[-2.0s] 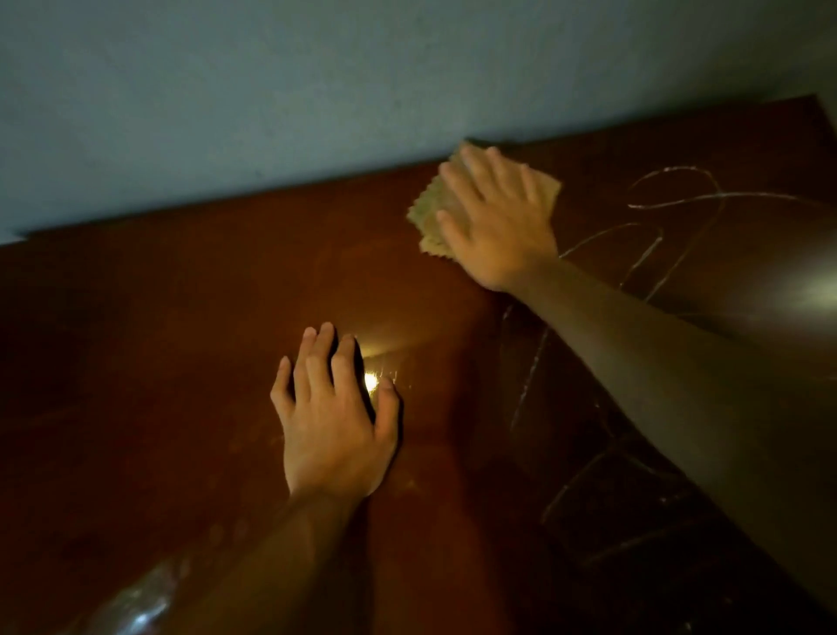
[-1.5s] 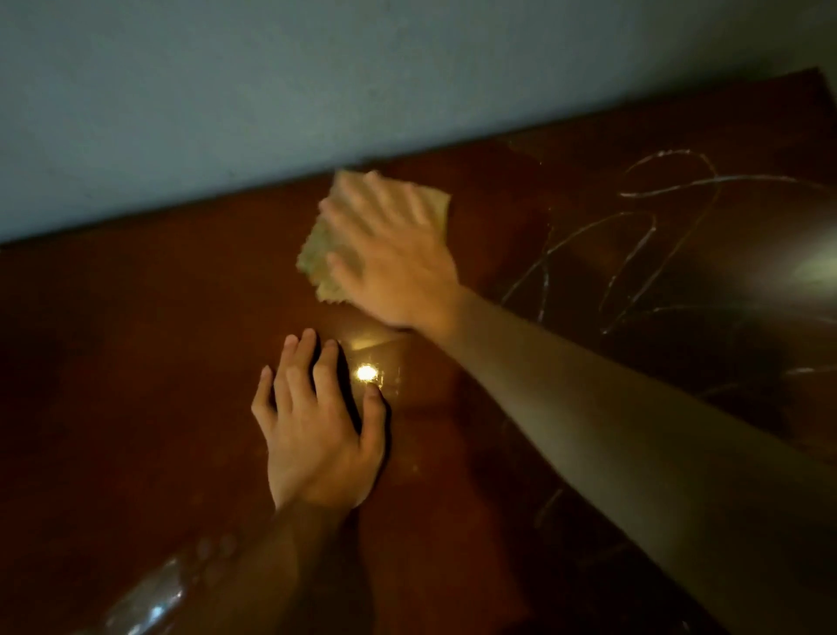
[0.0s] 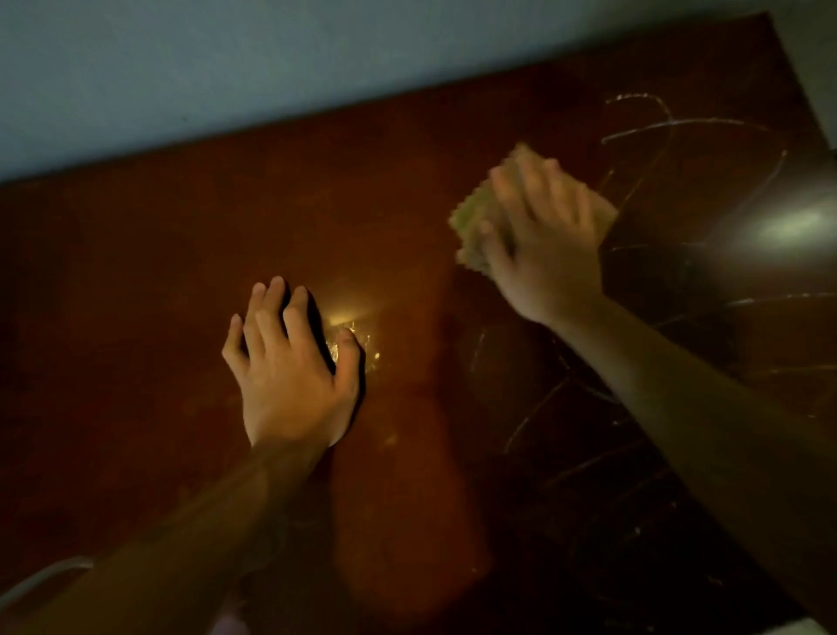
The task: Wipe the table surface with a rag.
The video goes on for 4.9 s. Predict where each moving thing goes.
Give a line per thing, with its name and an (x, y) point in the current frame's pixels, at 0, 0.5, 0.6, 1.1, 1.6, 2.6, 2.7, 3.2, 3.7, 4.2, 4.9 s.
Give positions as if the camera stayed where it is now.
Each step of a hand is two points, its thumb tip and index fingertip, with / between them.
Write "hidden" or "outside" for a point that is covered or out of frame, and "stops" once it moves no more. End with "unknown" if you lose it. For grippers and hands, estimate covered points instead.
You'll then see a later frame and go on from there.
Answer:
tan cleaning rag: (528, 212) (435, 326) (496, 286) (440, 402) (442, 403) (587, 446) (623, 433) (562, 492) (504, 538) (460, 534) (348, 632)
left hand: (341, 326)/(292, 293) (339, 328)/(294, 292) (339, 328)/(293, 292) (338, 330)/(295, 293) (344, 333)/(295, 292) (476, 368)/(448, 310) stops
right hand: (483, 227)/(499, 175) (389, 346)/(393, 287) (453, 304)/(462, 245) (390, 419)/(406, 357) (395, 414)/(421, 353) (538, 452)/(567, 389) (584, 431)/(620, 377) (511, 488)/(553, 426) (454, 542)/(486, 477) (407, 530)/(462, 471) outside/(335, 562)

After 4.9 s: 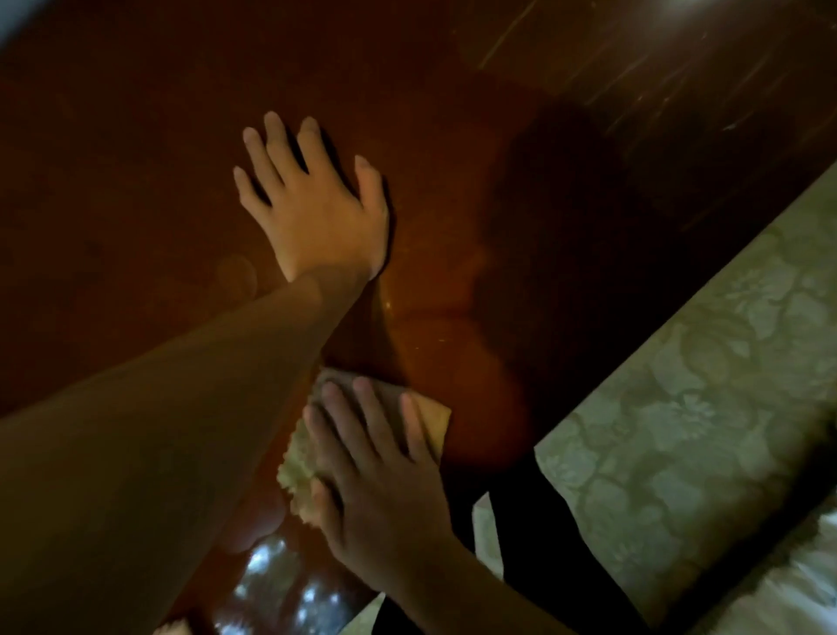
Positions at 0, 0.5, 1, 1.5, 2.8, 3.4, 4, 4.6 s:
tan cleaning rag: (362, 448) (487, 344) (656, 250) (495, 313) (585, 296) (597, 256) (618, 213) (619, 207)
left hand: (355, 156)/(300, 123) (354, 158)/(299, 123) (354, 155)/(299, 126) (351, 152)/(301, 121) (503, 133)/(456, 100) stops
right hand: (322, 472)/(322, 401) (434, 355)/(460, 289) (602, 271)/(615, 206) (454, 339)/(459, 271) (548, 329)/(528, 267) (563, 293)/(540, 237) (586, 258)/(556, 198) (587, 250)/(558, 187)

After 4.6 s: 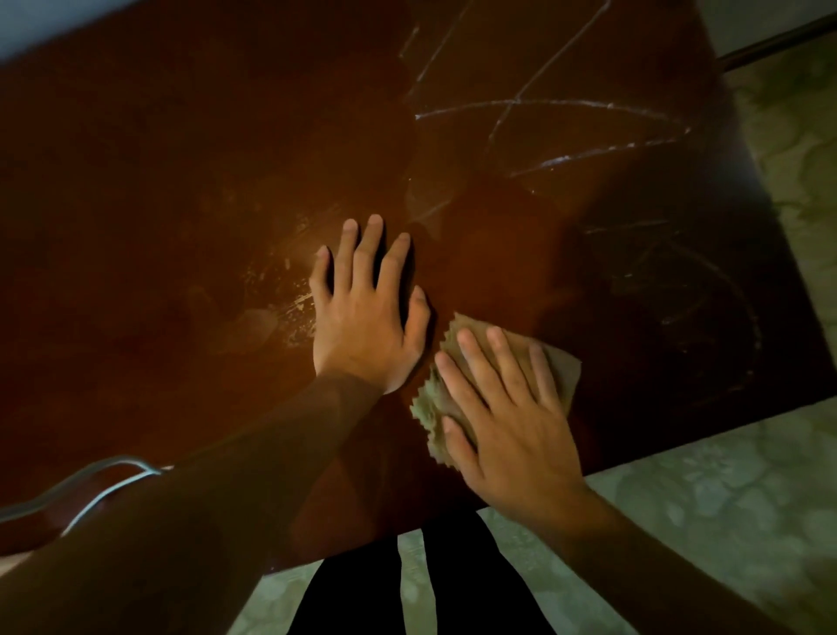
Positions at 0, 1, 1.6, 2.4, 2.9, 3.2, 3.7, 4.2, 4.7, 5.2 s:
tan cleaning rag: (492, 389) (481, 203) (477, 218) (439, 137) (458, 166) (445, 74) (446, 93) (444, 97) (432, 49) outside
left hand: (416, 284)/(395, 233) (425, 293)/(397, 239) (427, 297)/(398, 244) (421, 294)/(401, 250) (414, 261)/(376, 192) (380, 113)/(351, 52) (371, 118)/(349, 70) (368, 117)/(348, 72) stops
right hand: (450, 412)/(448, 347) (434, 223)/(457, 159) (428, 232)/(460, 173) (391, 158)/(421, 94) (409, 185)/(434, 122) (397, 99)/(420, 30) (402, 119)/(419, 57) (401, 127)/(417, 64) (391, 73)/(411, 10) outside

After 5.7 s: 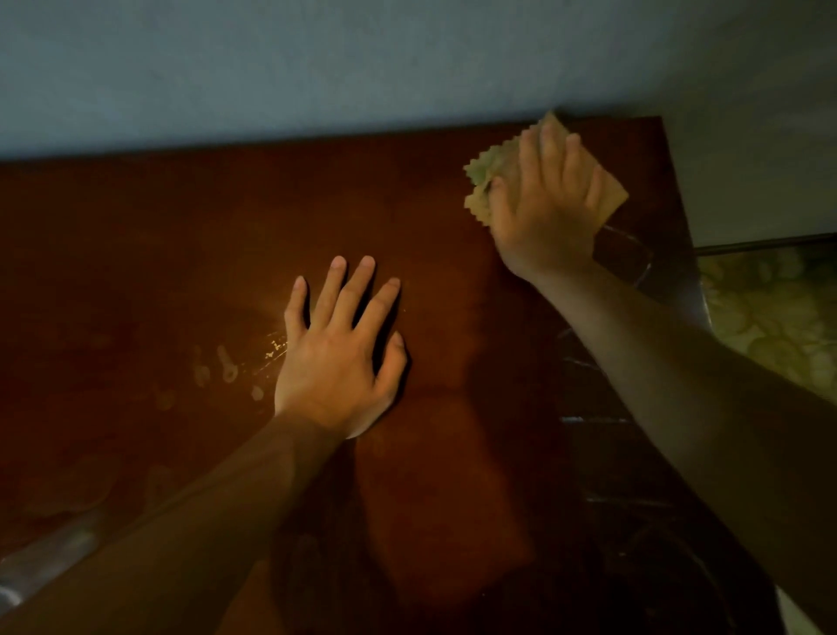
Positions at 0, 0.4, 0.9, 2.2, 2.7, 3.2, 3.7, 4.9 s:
tan cleaning rag: (544, 178) (506, 188) (466, 201) (594, 176) (608, 179) (652, 208) (627, 260) (613, 321)
left hand: (396, 331)/(388, 277) (396, 332)/(388, 277) (398, 330)/(387, 277) (473, 312)/(444, 263) (473, 312)/(443, 262) (472, 312)/(444, 262) (461, 312)/(444, 261) (457, 316)/(445, 261)
right hand: (500, 178)/(536, 129) (467, 198)/(486, 143) (423, 216)/(441, 159) (556, 174)/(578, 123) (564, 178)/(594, 129) (606, 211)/(644, 173) (578, 274)/(610, 232) (554, 332)/(595, 277)

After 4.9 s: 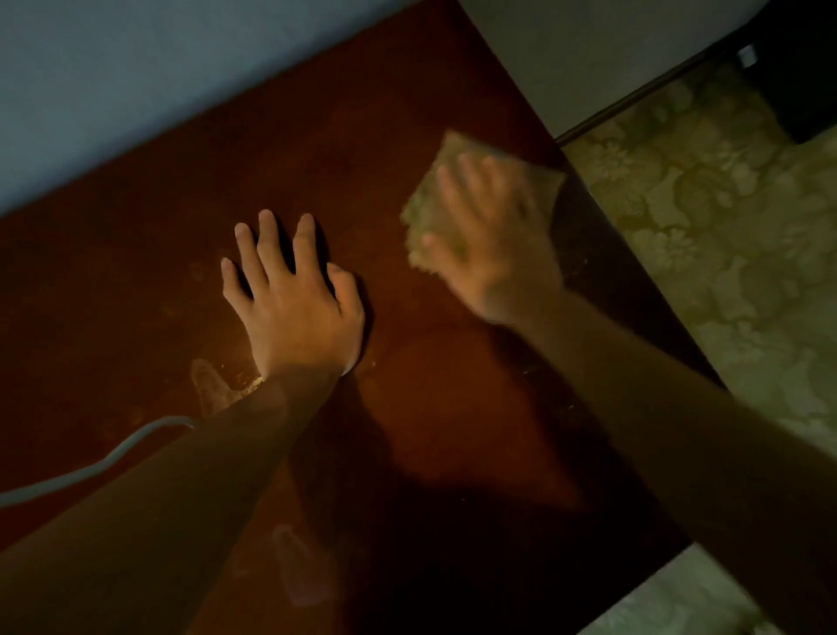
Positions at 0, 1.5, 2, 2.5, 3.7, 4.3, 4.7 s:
tan cleaning rag: (479, 204) (531, 228) (505, 269) (437, 351) (519, 346) (524, 384) (605, 271)
left hand: (330, 264)/(298, 218) (331, 263)/(297, 218) (330, 262)/(295, 221) (329, 264)/(296, 222) (443, 371)/(425, 315) stops
right hand: (431, 239)/(447, 171) (473, 256)/(501, 195) (448, 309)/(464, 242) (386, 397)/(394, 330) (467, 380)/(478, 318) (470, 417)/(486, 351) (551, 292)/(577, 236)

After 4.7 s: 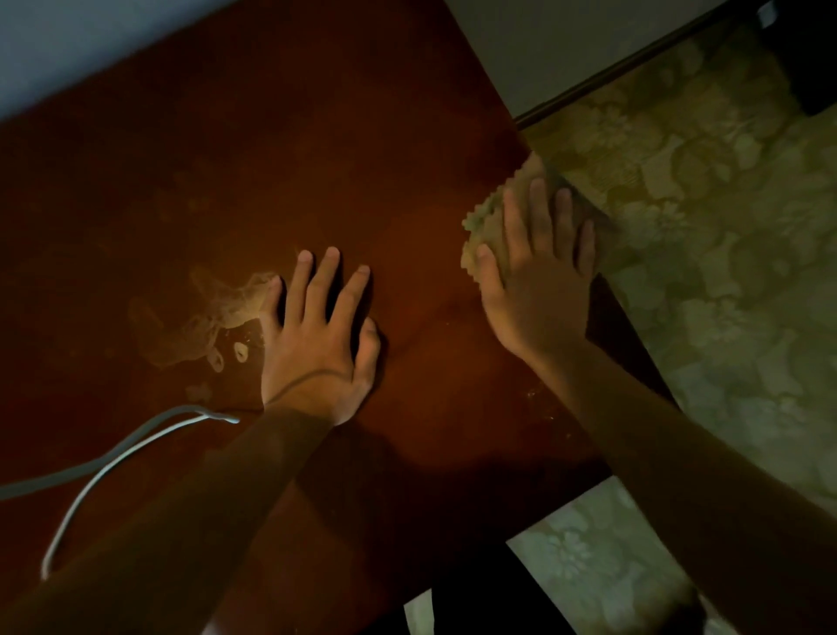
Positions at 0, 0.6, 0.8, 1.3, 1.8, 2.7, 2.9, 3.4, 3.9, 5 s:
tan cleaning rag: (538, 228) (535, 238) (472, 303) (565, 269) (537, 316) (554, 352) (497, 396) (535, 386) (588, 356) (640, 400)
right hand: (484, 247)/(515, 192) (480, 260)/(513, 205) (415, 328)/(443, 271) (515, 285)/(547, 232) (485, 343)/(505, 283) (496, 365)/(529, 311) (444, 422)/(465, 363) (477, 395)/(517, 342) (529, 362)/(573, 313) (604, 381)/(659, 358)

